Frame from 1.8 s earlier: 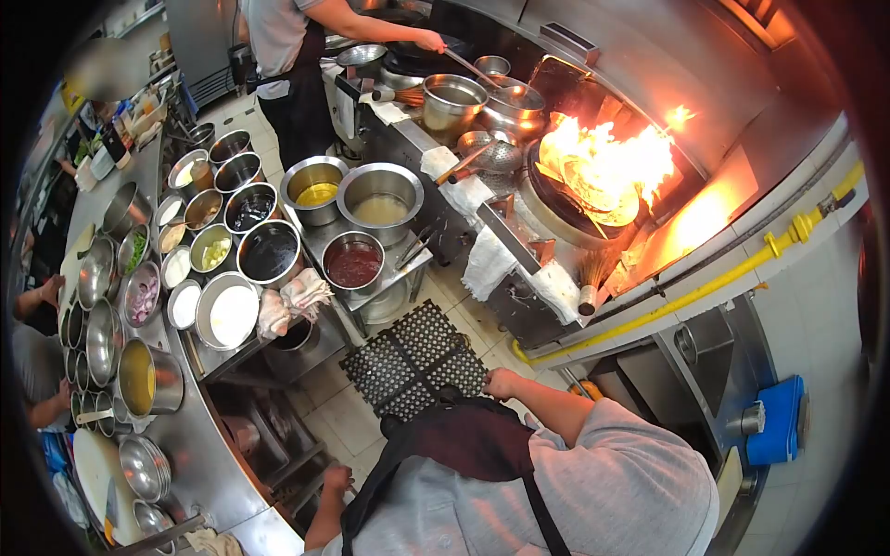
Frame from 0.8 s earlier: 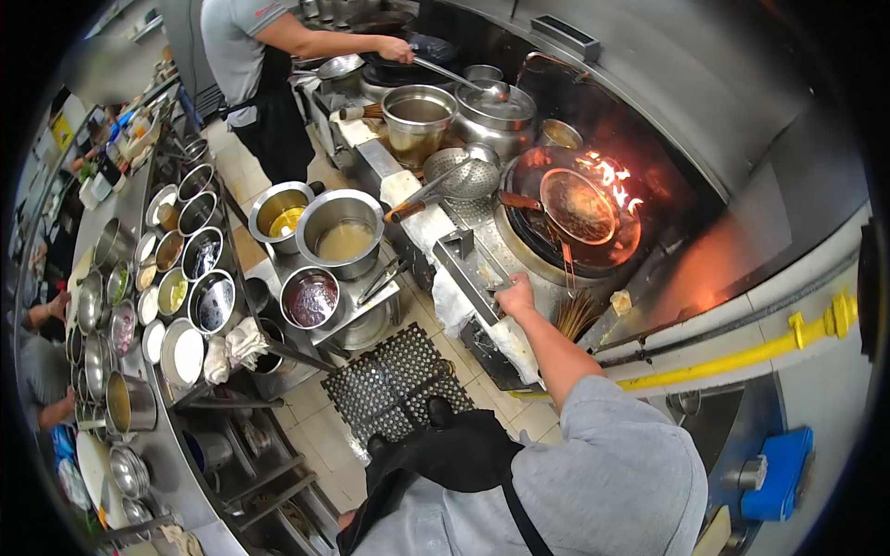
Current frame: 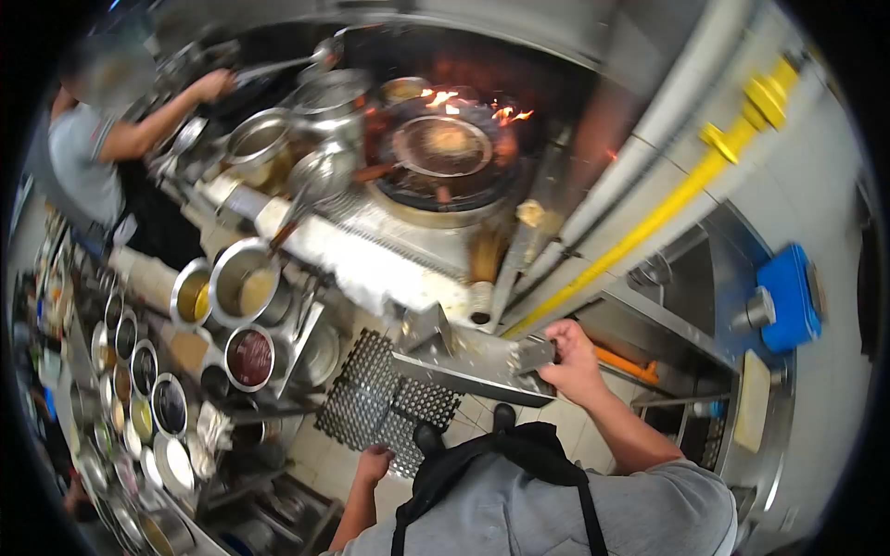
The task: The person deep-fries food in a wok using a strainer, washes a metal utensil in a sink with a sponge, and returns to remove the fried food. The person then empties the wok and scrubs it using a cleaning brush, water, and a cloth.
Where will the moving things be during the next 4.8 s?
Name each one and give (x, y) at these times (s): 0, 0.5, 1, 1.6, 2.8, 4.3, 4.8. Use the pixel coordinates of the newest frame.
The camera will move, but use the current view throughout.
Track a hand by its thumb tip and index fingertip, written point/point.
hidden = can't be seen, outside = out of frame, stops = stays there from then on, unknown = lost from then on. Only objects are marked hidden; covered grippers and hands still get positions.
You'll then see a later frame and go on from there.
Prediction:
rectangular metal wok rest: (470, 361) (680, 291) (636, 259) (646, 253) (636, 282) (626, 249) (636, 265)
blue and green sponge: hidden (641, 162) (641, 162) (641, 150) (671, 216) (699, 237) (697, 234)
left hand: (394, 456)/(391, 452) (678, 318)/(675, 319) (665, 239)/(658, 238) (654, 213)/(654, 226) (659, 227)/(656, 234) (640, 216)/(643, 227) (657, 223)/(652, 235)
right hand: (543, 368)/(552, 332) (720, 307)/(731, 300) (697, 204)/(691, 202) (649, 155)/(651, 148) (674, 228)/(673, 215) (692, 243)/(693, 240) (692, 253)/(692, 239)

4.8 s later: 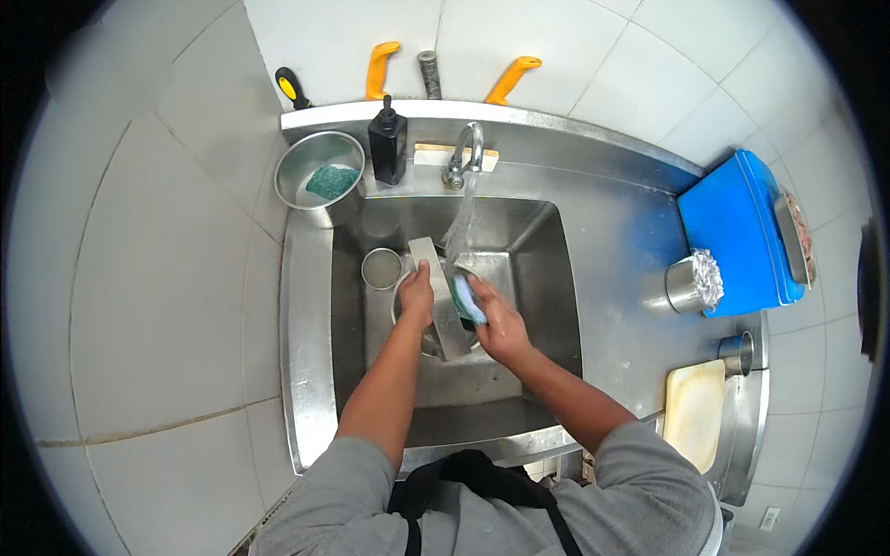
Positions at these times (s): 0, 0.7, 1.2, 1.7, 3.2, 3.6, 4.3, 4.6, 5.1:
rectangular metal wok rest: (441, 299) (432, 307) (395, 297) (425, 287) (403, 456) (260, 547) (164, 475) (173, 469) (176, 463)
blue and green sponge: (467, 299) (459, 290) (463, 362) (295, 149) (197, 387) hidden hidden hidden hidden
plain white towel: hidden hidden hidden hidden (190, 465) (190, 465) (181, 481) (174, 485) (143, 462)
left hand: (418, 259)/(426, 270) (398, 266)/(411, 281) (355, 276)/(389, 267) (375, 273)/(396, 274) (366, 533)/(386, 517) outside (169, 503)/(170, 495) (151, 485)/(157, 483) (156, 480)/(160, 479)
right hand: (478, 322)/(470, 297) (462, 314)/(464, 292) (471, 351)/(467, 337) (445, 199)/(438, 196) (394, 538)/(378, 510) outside (160, 502)/(143, 476) (157, 496)/(145, 471) (154, 485)/(142, 463)

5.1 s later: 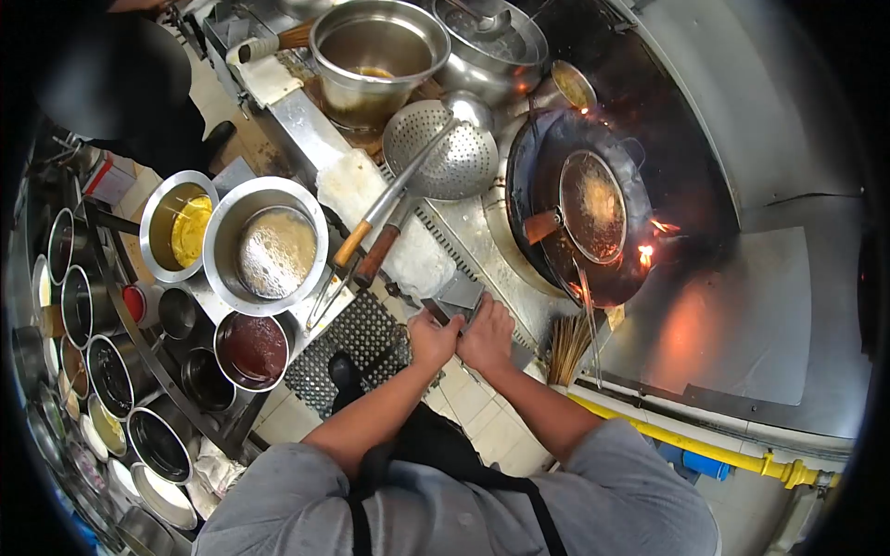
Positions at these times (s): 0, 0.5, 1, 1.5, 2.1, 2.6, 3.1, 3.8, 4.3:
rectangular metal wok rest: (460, 309) (469, 325) (479, 317) (475, 322) (459, 309) (471, 320) stops
mesh strainer with wooden handle: (592, 206) (592, 206) (592, 206) (592, 206) (592, 206) (592, 206) (621, 211) (619, 191) (591, 199)
mesh strainer with wire handle: (588, 214) (588, 214) (588, 214) (588, 214) (588, 214) (588, 214) (588, 214) (631, 237) (638, 242)
left hand: (459, 319)/(441, 314) (461, 323)/(435, 303) (455, 295)/(471, 282) (461, 285)/(471, 279) (469, 290)/(478, 278) (534, 232)/(514, 222) (633, 273)/(632, 278) (607, 290)/(607, 296) (573, 269)/(573, 274)
right hand: (459, 324)/(491, 293) (501, 372)/(528, 331) (530, 362)/(538, 343) (515, 362)/(524, 338) (459, 328)/(498, 295) (571, 377)/(604, 345) (616, 348)/(610, 345) (630, 387)/(625, 378) (625, 366)/(624, 360)

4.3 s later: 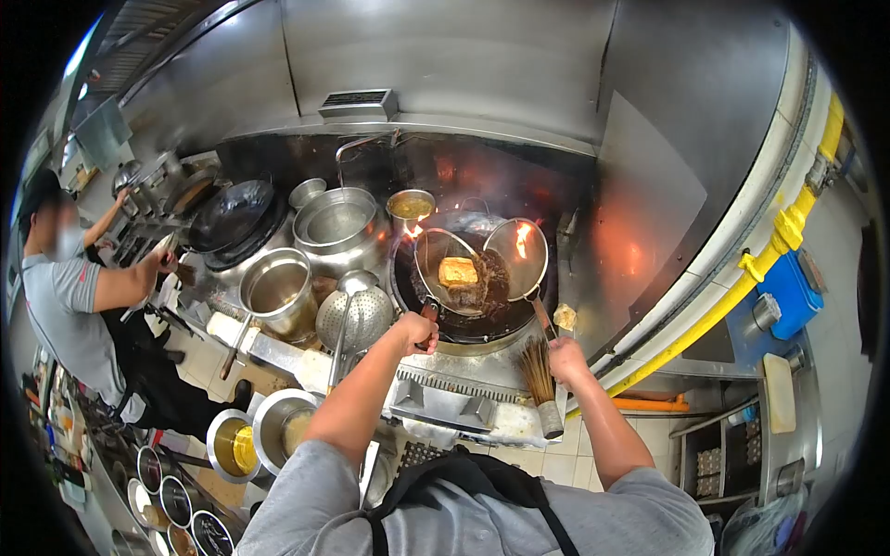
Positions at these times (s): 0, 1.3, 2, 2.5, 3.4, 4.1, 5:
mesh strainer with wooden handle: (451, 271) (463, 281) (459, 287) (459, 287) (459, 287) (451, 258) (427, 266)
mesh strainer with wire handle: (515, 260) (514, 234) hidden hidden (467, 290) (499, 277) (492, 261)
golden fried food piece: (459, 272) hidden hidden hidden hidden (466, 276) (448, 250)
left hand: (436, 327)/(435, 330) (410, 326)/(402, 319) outside outside (400, 442)/(392, 427) (417, 317)/(417, 322) (433, 334)/(434, 341)
right hand: (555, 348)/(554, 346) (567, 333)/(566, 321) (460, 478)/(452, 472) (458, 505)/(458, 496) (510, 386)/(508, 362) (535, 336)/(533, 338) (543, 340)/(538, 335)

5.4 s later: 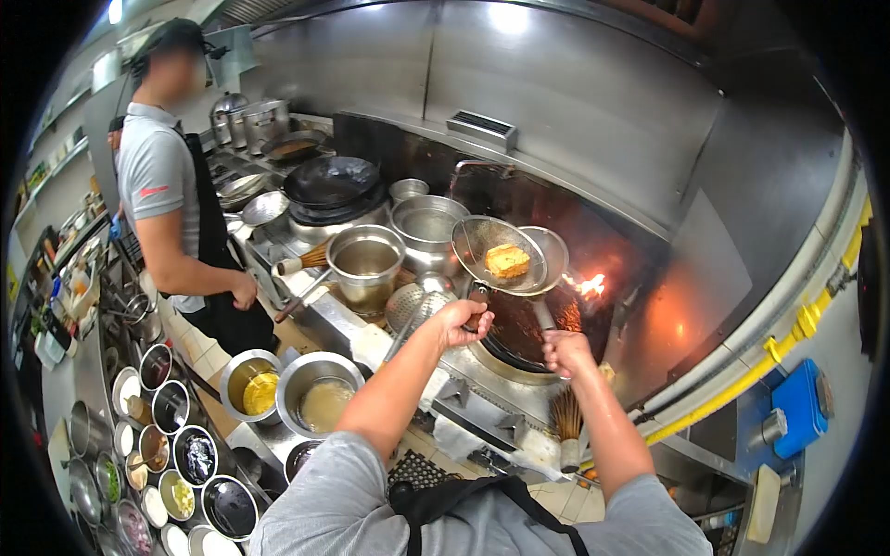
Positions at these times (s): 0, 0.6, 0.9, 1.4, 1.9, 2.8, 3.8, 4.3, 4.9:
mesh strainer with wooden handle: (498, 254) (367, 241) (365, 239) (365, 240) (381, 212) (365, 242) stops
mesh strainer with wire handle: (534, 260) (366, 247) (365, 245) (365, 245) (376, 209) (366, 247) stops
golden fried food piece: (508, 260) (376, 242) (374, 240) (374, 240) (391, 210) hidden hidden hidden hidden
long steel ladle: (414, 314) (414, 314) (414, 314) (419, 310) (444, 255) outside (333, 430) (584, 342) (541, 354)
left hand: (484, 306)/(489, 314) (342, 280)/(355, 300) (336, 267)/(368, 283) (360, 278)/(364, 286) (387, 279)/(386, 282) outside (392, 499)/(391, 495) (426, 482)/(420, 477) outside
right hand: (550, 336)/(547, 334) (377, 333)/(376, 342) (358, 386)/(361, 397) (383, 324)/(386, 332) (455, 266)/(454, 269) outside (427, 512)/(401, 494) (588, 386)/(589, 374) (520, 427)/(522, 402)

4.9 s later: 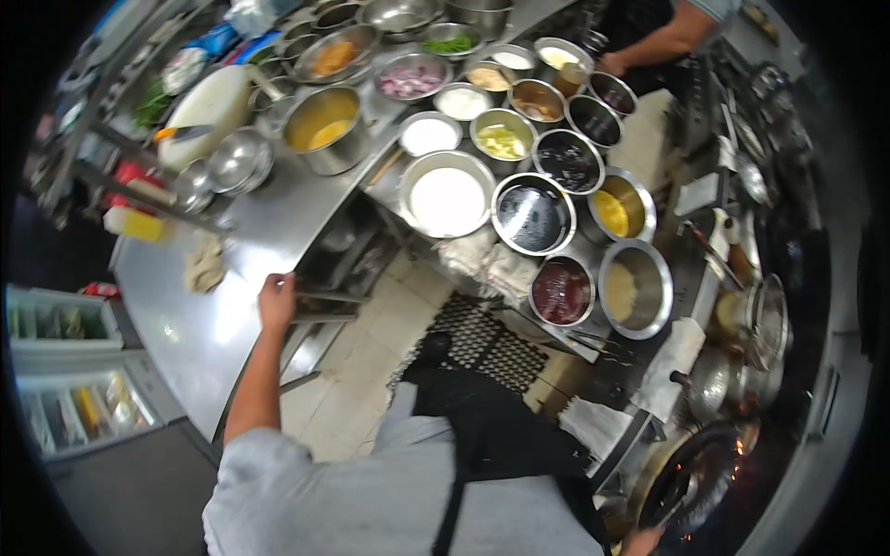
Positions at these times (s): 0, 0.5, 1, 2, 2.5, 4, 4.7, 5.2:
long steel ladle: (676, 506) (670, 516) (664, 525) (664, 525) hidden (682, 536) (694, 535) (744, 533)
white cloth with red stripes: (508, 271) (470, 253) (549, 385) (605, 458) (586, 419) (654, 473) (651, 474) (642, 475)
left hand: (299, 274)/(296, 283) (422, 266)/(445, 298) (543, 385)/(563, 373) (624, 450)/(640, 435) (549, 378)/(563, 372) (685, 488)/(676, 498) (679, 484)/(674, 492) (672, 484)/(669, 486)
right hand: (643, 510)/(661, 508) (467, 265)/(463, 243) (607, 433)/(598, 397) (656, 498)/(660, 491) (682, 464)/(679, 462) (634, 548)/(634, 550) (650, 541)/(649, 543) outside/(718, 555)

